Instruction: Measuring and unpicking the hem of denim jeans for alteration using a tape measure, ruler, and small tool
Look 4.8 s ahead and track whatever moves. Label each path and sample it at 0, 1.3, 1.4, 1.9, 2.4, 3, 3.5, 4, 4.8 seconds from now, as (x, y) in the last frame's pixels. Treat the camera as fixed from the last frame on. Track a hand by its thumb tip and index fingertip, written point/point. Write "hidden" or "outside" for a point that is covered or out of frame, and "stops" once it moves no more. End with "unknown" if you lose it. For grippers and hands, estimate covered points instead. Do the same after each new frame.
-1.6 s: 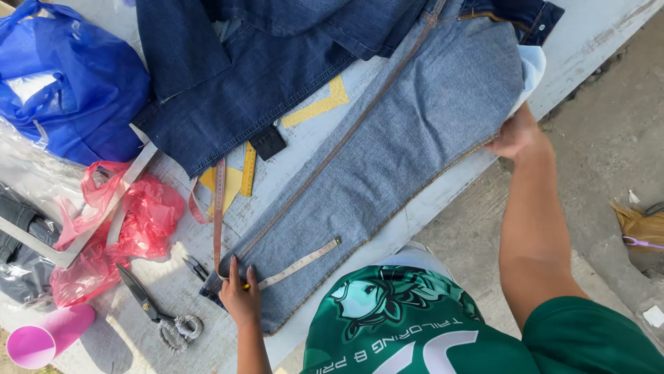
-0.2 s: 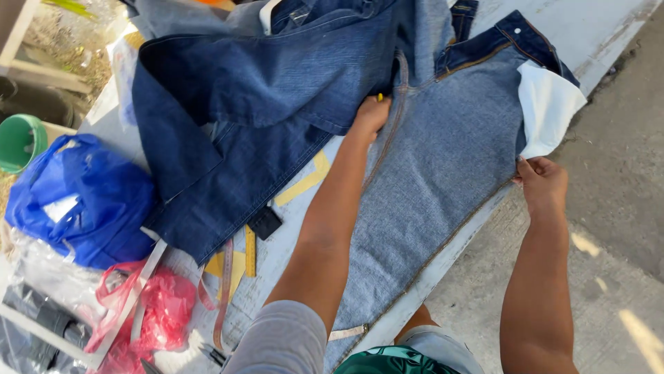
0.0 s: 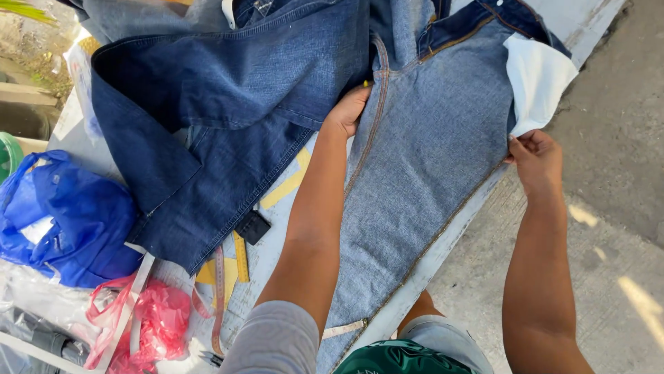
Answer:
inside-out light blue jeans: (425, 166) (410, 160) (414, 150) (412, 184) (387, 212) (384, 207) (380, 215) (393, 206) (393, 206)
pink and white tape measure: (218, 312) (218, 312) (218, 312) (218, 312) (218, 312) (218, 312) (263, 349) (276, 323) (342, 211)
small yellow marking tool: (366, 84) (348, 133) (348, 135) (302, 307) (280, 316) (264, 304) (318, 340) (307, 286) (310, 262)
left hand: (383, 92)/(387, 92) (362, 132)/(352, 135) (361, 133)/(348, 135) (311, 320)/(307, 307) (294, 312)/(280, 305) (270, 300)/(260, 301) (327, 343)/(314, 341) (315, 276)/(322, 281) (320, 257)/(313, 273)
right hand: (509, 137)/(512, 144) (393, 194)/(410, 161) (365, 211)/(375, 173) (336, 196)/(337, 166) (355, 148)/(342, 143) (349, 155)/(350, 146) (323, 254)/(321, 216) (347, 276)/(334, 255) (392, 90)/(392, 86)

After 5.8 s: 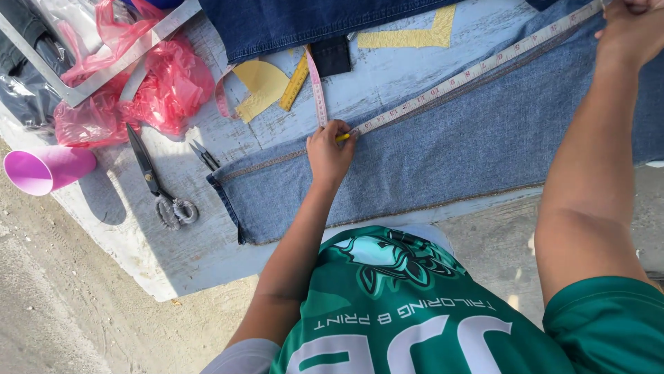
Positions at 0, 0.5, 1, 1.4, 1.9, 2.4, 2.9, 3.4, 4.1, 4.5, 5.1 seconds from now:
inside-out light blue jeans: (519, 130) (519, 130) (519, 130) (519, 130) (519, 130) (519, 130) (519, 130) (405, 168) (460, 145) (377, 197) (294, 241)
pink and white tape measure: (405, 108) (392, 112) (381, 123) (367, 131) (387, 125) (346, 246) (258, 301) (211, 178) (405, 201) (247, 259) (237, 263)
small yellow marking tool: (343, 136) (349, 126) (362, 122) (402, 120) (378, 116) (338, 249) (166, 242) (324, 122) (369, 93) (257, 178) (236, 174)
left hand: (354, 135)/(348, 133) (352, 134)/(349, 126) (353, 133)/(358, 119) (401, 131)/(394, 131) (368, 128)/(369, 119) (337, 250)/(337, 245) (168, 248)/(164, 254) (321, 132)/(333, 131) (369, 106)/(367, 95) (267, 188)/(255, 172) (240, 177)/(234, 177)
right hand: outside (573, 15)/(588, 6) (424, 115)/(403, 111) (435, 116)/(406, 102) (435, 123)/(406, 107) (456, 133)/(426, 127) (490, 271)/(485, 265) (402, 212)/(423, 201) (415, 203)/(442, 191) (349, 225)/(371, 210) (296, 243)/(312, 232)

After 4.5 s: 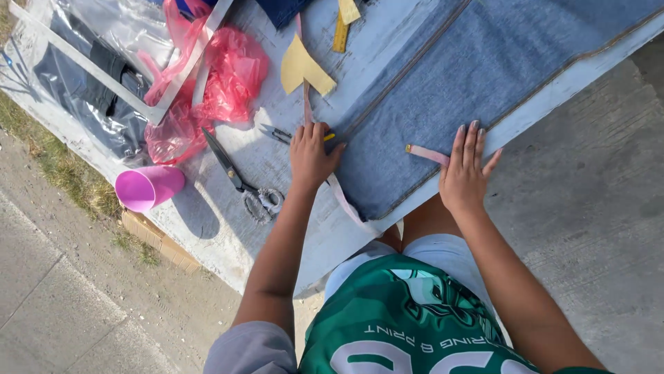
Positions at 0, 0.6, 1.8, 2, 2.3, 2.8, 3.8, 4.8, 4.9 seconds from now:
inside-out light blue jeans: (477, 68) (401, 153) (342, 226) stops
pink and white tape measure: (348, 206) (345, 213) (344, 228) (344, 230) (347, 225) (352, 223) (355, 217) (349, 223) (349, 223)
small yellow marking tool: (329, 137) (307, 144) (327, 195) (326, 186) (320, 147) (322, 133) (316, 133) (306, 132) (307, 131)
left hand: (342, 145)/(326, 130) (312, 145)/(306, 148) (347, 206)/(348, 195) (343, 191)/(345, 187) (322, 155)/(322, 158) (325, 144)/(329, 144) (316, 141)/(312, 142) (308, 137)/(303, 142) (309, 137)/(303, 141)
right hand: (443, 151)/(463, 124) (389, 199)/(403, 176) (377, 207)/(375, 194) (371, 210)/(367, 211) (380, 216)/(371, 211) (386, 215)/(387, 210) (380, 216)/(380, 209) stops

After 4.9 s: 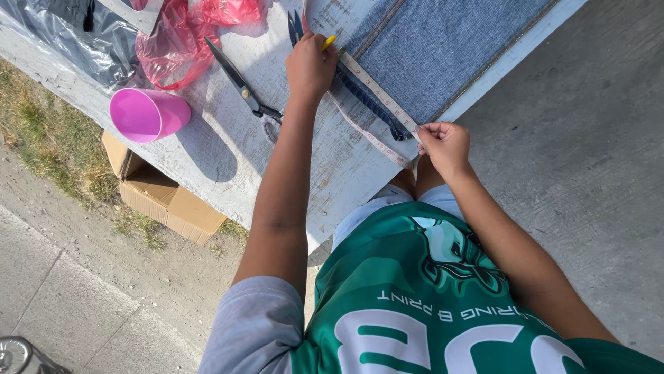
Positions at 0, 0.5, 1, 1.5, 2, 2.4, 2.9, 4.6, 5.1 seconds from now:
pink and white tape measure: (386, 148) (384, 151) (382, 151) (384, 153) (393, 148) (392, 144) (391, 144) (334, 49) (333, 150)
small yellow marking tool: (329, 42) (325, 42) (324, 41) (324, 41) (402, 84) (405, 79) (408, 108) (291, 124) (231, 265)
left hand: (331, 49)/(325, 56) (324, 49)/(320, 55) (322, 55)/(321, 55) (321, 49)/(318, 54) (391, 98)/(406, 98) (410, 88)/(415, 80) (400, 107)/(399, 110) (277, 81)/(304, 87) unknown
right hand: (417, 130)/(418, 129) (419, 129)/(419, 129) (419, 128)/(424, 135) (423, 133)/(407, 120) (423, 130)/(409, 117) (421, 133)/(409, 117) (422, 134)/(408, 115) (396, 107)/(381, 79) (437, 119)/(437, 105)

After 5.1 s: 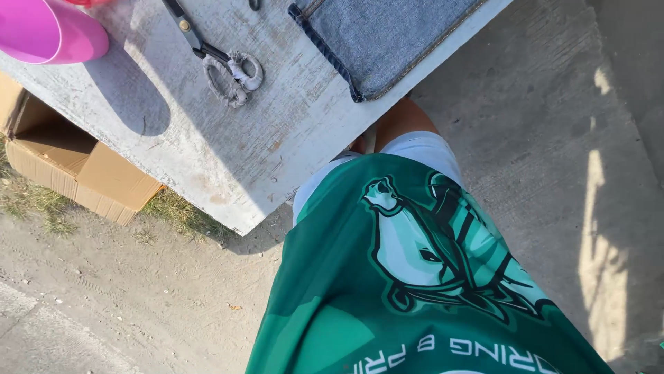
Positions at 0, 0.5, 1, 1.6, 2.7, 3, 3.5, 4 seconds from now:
pink and white tape measure: (291, 99) (287, 178) (416, 249) stops
small yellow marking tool: (157, 141) outside outside outside (347, 16) (397, 34) (387, 71) (386, 68)
yellow ruler: hidden hidden outside outside outside outside (459, 23) (449, 27)
right hand: (406, 65)/(407, 49) (404, 47)/(411, 39) outside/(612, 3) outside outside (379, 81)/(409, 51) (440, 35)/(488, 6) (438, 29)/outside

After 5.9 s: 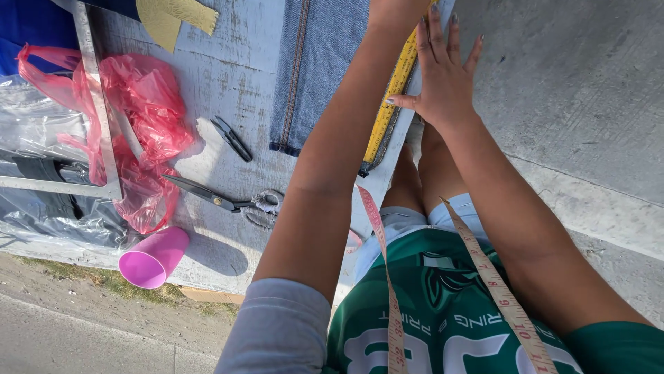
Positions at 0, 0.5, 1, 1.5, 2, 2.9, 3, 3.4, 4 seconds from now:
small yellow marking tool: hidden (404, 39) (368, 129) (388, 63) outside outside stops
yellow ruler: (395, 88) (391, 96) (391, 91) (391, 88) (401, 69) (407, 56) (413, 41) outside outside
right hand: (389, 97)/(421, 22) (390, 99)/(420, 21) (390, 98)/(411, 28) (387, 96)/(420, 17) (385, 105)/(418, 24) (395, 91)/outside (397, 80)/outside (411, 36)/outside outside

